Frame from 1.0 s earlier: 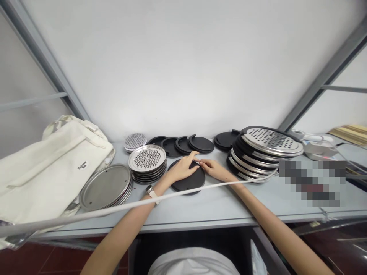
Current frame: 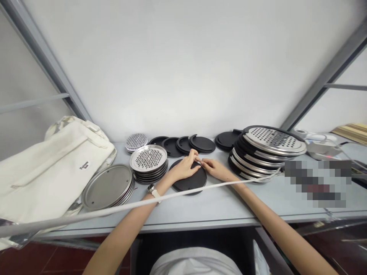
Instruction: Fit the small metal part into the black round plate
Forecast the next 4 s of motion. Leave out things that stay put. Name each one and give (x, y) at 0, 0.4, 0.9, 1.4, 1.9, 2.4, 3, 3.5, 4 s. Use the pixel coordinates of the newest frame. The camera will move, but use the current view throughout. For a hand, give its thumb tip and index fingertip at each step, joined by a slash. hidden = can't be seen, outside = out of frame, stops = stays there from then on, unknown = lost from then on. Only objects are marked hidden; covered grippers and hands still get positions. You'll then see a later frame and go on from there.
left hand: (200, 167)/(201, 157) (200, 167)/(200, 156) (200, 166)/(201, 156) (199, 165)/(201, 154) (199, 165)/(201, 154) (199, 166)/(202, 155) (199, 165)/(202, 155) (196, 163)/(193, 160) (198, 167)/(198, 162)
right hand: (199, 162)/(202, 169) (200, 162)/(205, 169) (200, 161)/(208, 168) (200, 161)/(206, 168) (201, 161)/(208, 168) (200, 161)/(206, 169) (201, 160)/(208, 167) (204, 158)/(209, 165) (200, 161)/(206, 168)

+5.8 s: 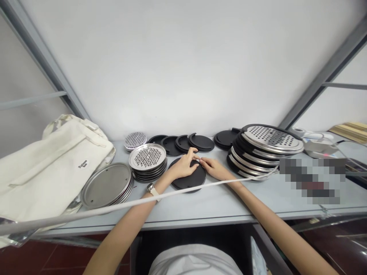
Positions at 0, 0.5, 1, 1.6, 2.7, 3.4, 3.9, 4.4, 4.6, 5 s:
left hand: (197, 165)/(199, 153) (197, 165)/(201, 154) (198, 165)/(201, 157) (198, 165)/(200, 162) stops

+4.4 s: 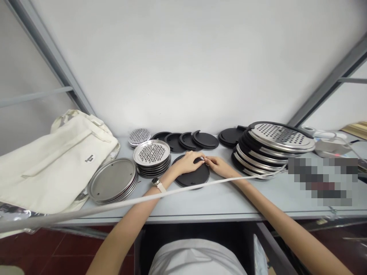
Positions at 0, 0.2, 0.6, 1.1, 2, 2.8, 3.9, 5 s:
left hand: (204, 161)/(207, 160) (203, 161)/(206, 160) (203, 161)/(206, 160) (204, 161)/(206, 161) (203, 162)/(205, 157) (203, 165)/(200, 166) (203, 165)/(204, 162) (205, 166)/(205, 163)
right hand: (203, 159)/(202, 165) (203, 159)/(202, 165) (203, 159)/(202, 165) (204, 160)/(205, 167) (204, 158)/(208, 164) (205, 157)/(209, 162) (204, 160)/(208, 166) (205, 161)/(209, 168)

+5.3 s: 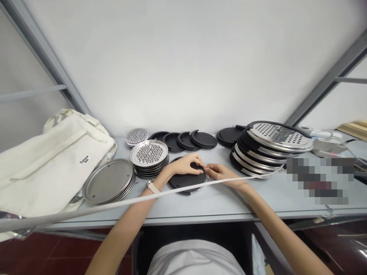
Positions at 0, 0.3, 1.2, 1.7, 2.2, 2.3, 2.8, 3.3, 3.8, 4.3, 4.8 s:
left hand: (203, 172)/(207, 170) (203, 175)/(206, 170) (203, 175)/(204, 169) (203, 176)/(203, 169) (201, 177)/(198, 167) (200, 177)/(195, 170) stops
right hand: (203, 168)/(210, 176) (204, 169)/(210, 176) (204, 170)/(211, 176) (204, 169)/(210, 174) (204, 169)/(208, 174) (204, 169)/(207, 174) (201, 168)/(207, 172) (202, 169)/(208, 175) (202, 168)/(208, 176) (203, 167)/(206, 172) (203, 169)/(204, 169)

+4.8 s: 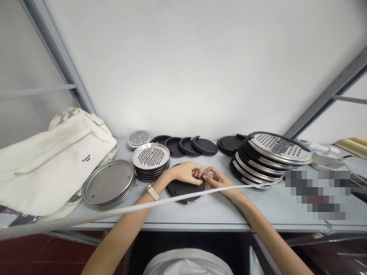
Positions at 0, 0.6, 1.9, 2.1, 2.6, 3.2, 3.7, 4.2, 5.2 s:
left hand: (199, 183)/(197, 178) (200, 184)/(197, 178) (197, 183)/(198, 178) (197, 183)/(198, 178) (198, 184)/(198, 178) (198, 184)/(198, 178) (199, 184)/(198, 178) (203, 179)/(200, 176) (204, 177)/(202, 174)
right hand: (203, 176)/(205, 176) (203, 177)/(204, 177) (204, 179)/(205, 179) (204, 178)/(205, 180) (205, 176)/(204, 176) (204, 176)/(206, 177) (202, 175)/(207, 179) (205, 173)/(204, 175) (209, 171)/(212, 177)

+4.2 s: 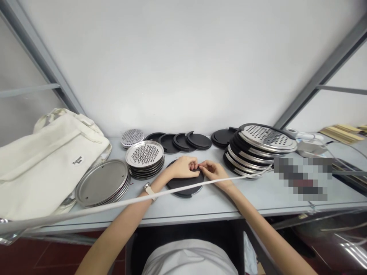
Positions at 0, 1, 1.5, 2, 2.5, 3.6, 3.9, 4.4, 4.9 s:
black round plate: (184, 178) (186, 177) (186, 177) (186, 176) (186, 176) (183, 170) stops
small metal part: (200, 167) (201, 166) (203, 164) (201, 164) (200, 165) (193, 156) (193, 156) (193, 156) (191, 154)
left hand: (197, 173)/(195, 170) (199, 171)/(196, 168) (199, 171)/(195, 169) (199, 170)/(196, 169) (199, 169)/(192, 172) (193, 160)/(189, 162) (193, 159)/(189, 161) (192, 157)/(187, 160) (190, 160)/(187, 161)
right hand: (199, 167)/(199, 169) (203, 165)/(206, 171) (204, 163)/(206, 168) (202, 165)/(202, 168) (202, 166)/(203, 172) (195, 157)/(196, 163) (195, 156)/(196, 163) (195, 157)/(197, 164) (193, 155)/(194, 161)

